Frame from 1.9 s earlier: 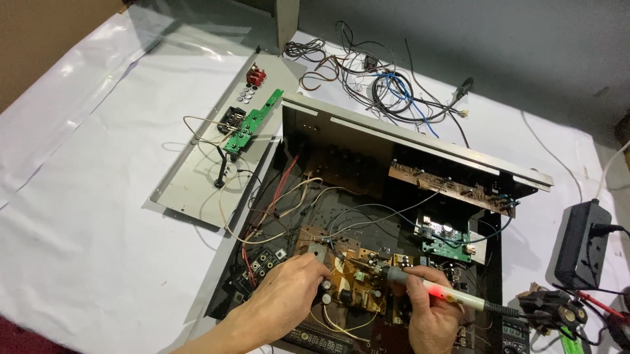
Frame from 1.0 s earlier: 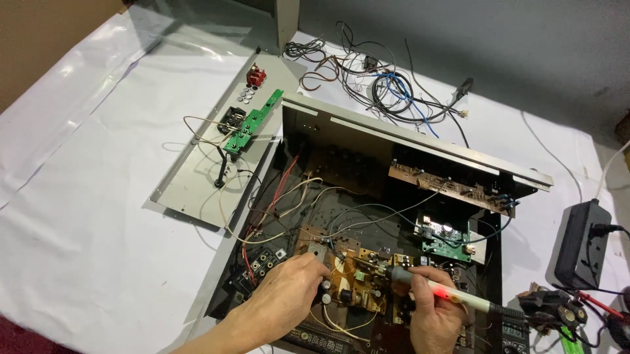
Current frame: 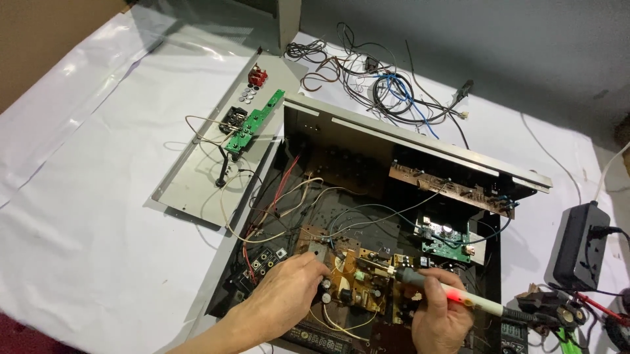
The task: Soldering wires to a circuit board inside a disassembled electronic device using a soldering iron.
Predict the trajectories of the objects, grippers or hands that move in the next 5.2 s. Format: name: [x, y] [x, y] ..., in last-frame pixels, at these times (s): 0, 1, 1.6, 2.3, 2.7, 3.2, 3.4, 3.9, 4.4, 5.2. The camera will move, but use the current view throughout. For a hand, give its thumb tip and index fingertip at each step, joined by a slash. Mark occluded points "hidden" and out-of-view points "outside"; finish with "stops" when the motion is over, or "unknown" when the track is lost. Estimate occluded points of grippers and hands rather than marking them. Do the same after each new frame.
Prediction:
soldering iron: [450, 292] [451, 291] [449, 290] [447, 293] [447, 294] [448, 290] [447, 290] [441, 287] [436, 287] [435, 287]
thin gray wire: [387, 217] [382, 221] [375, 209] [387, 219] [386, 216] [392, 222] [394, 221] [392, 224] stops
left hand: [318, 278]/[326, 276] [314, 233]/[312, 231] [285, 229]/[297, 234] [299, 249]/[322, 247] [340, 226]/[338, 222] [340, 236]/[340, 233] [342, 236]/[343, 236] [333, 237]/[341, 244] [327, 233]/[338, 242] [326, 233]/[336, 241]
right hand: [430, 279]/[423, 276] [433, 274]/[426, 269] [431, 275]/[423, 272] [429, 278]/[418, 276] [427, 279]/[416, 274] [428, 273]/[418, 272] [430, 274]/[419, 270] [423, 273]/[416, 266] [414, 273]/[408, 266] [414, 273]/[408, 267]

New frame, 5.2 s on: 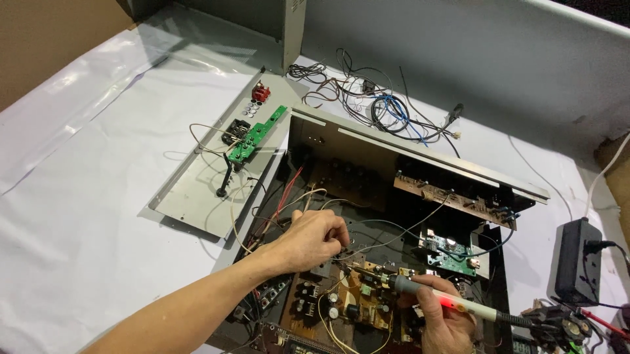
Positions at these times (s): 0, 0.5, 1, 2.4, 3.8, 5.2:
soldering iron: [445, 299] [443, 299] [444, 299] [454, 298] [461, 305] [449, 305]
left hand: [333, 242]/[343, 251] [331, 243]/[341, 252] [332, 243]/[342, 251] [331, 241]/[339, 247] [326, 297]/[328, 293] [326, 289]/[336, 271]
right hand: [423, 285]/[416, 279] [420, 285]/[413, 279] [421, 285]/[413, 279] [433, 284]/[424, 279] [439, 293]/[426, 287] [425, 294]/[417, 286]

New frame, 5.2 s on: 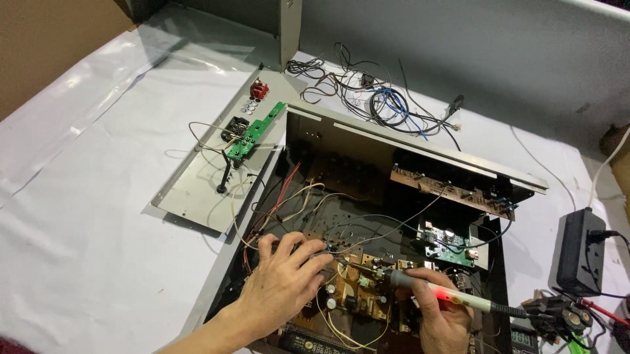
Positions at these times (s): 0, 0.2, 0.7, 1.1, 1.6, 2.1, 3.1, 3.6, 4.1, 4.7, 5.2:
yellow wire: [362, 345] [362, 345] [362, 345] [362, 345] [362, 345] [362, 345] [362, 345] [362, 345] [362, 345] [362, 345] [356, 320]
left hand: [318, 276]/[327, 259] [318, 277]/[328, 259] [318, 276]/[327, 260] [318, 276]/[328, 259] [318, 276]/[328, 259] [318, 276]/[328, 258] [317, 276]/[328, 258] [317, 276]/[328, 259] [318, 275]/[328, 258] [318, 304]/[326, 284] [328, 285]/[321, 283]

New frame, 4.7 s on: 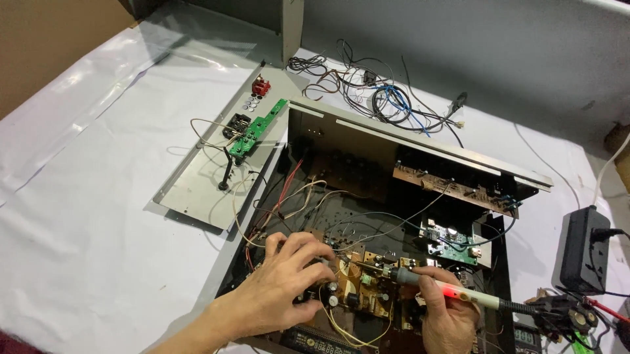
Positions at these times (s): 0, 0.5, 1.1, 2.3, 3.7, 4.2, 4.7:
yellow wire: [363, 342] [358, 318] [355, 327] stops
left hand: [320, 302]/[329, 282] [331, 283]/[323, 281] [317, 276]/[323, 274] [318, 276]/[323, 275] stops

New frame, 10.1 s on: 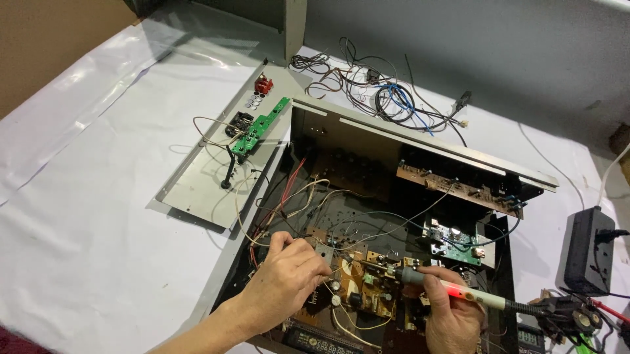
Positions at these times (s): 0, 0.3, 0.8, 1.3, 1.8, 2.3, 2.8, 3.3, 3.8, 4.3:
soldering iron: [453, 288] [454, 289] [456, 290] [450, 289] [457, 289] [463, 287] [459, 284] [461, 283] [475, 293] [490, 300]
yellow wire: [357, 327] [358, 327] [358, 327] [358, 327] [358, 327] [361, 341] stops
left hand: [324, 278]/[326, 276] [326, 279]/[326, 276] [324, 279]/[325, 276] [325, 279]/[325, 276] [325, 279]/[325, 276] [310, 275]/[322, 268] [287, 236]/[288, 236] [294, 246]/[291, 238] [281, 244]/[291, 239] [354, 329]/[352, 309]
right hand: [429, 275]/[420, 271] [431, 276]/[422, 271] [430, 275]/[423, 271] [426, 275]/[419, 272] [435, 273]/[426, 272] [443, 272]/[431, 269] [440, 270]/[429, 265] [441, 268]/[430, 265] [454, 278]/[441, 274] [470, 283]/[455, 276]

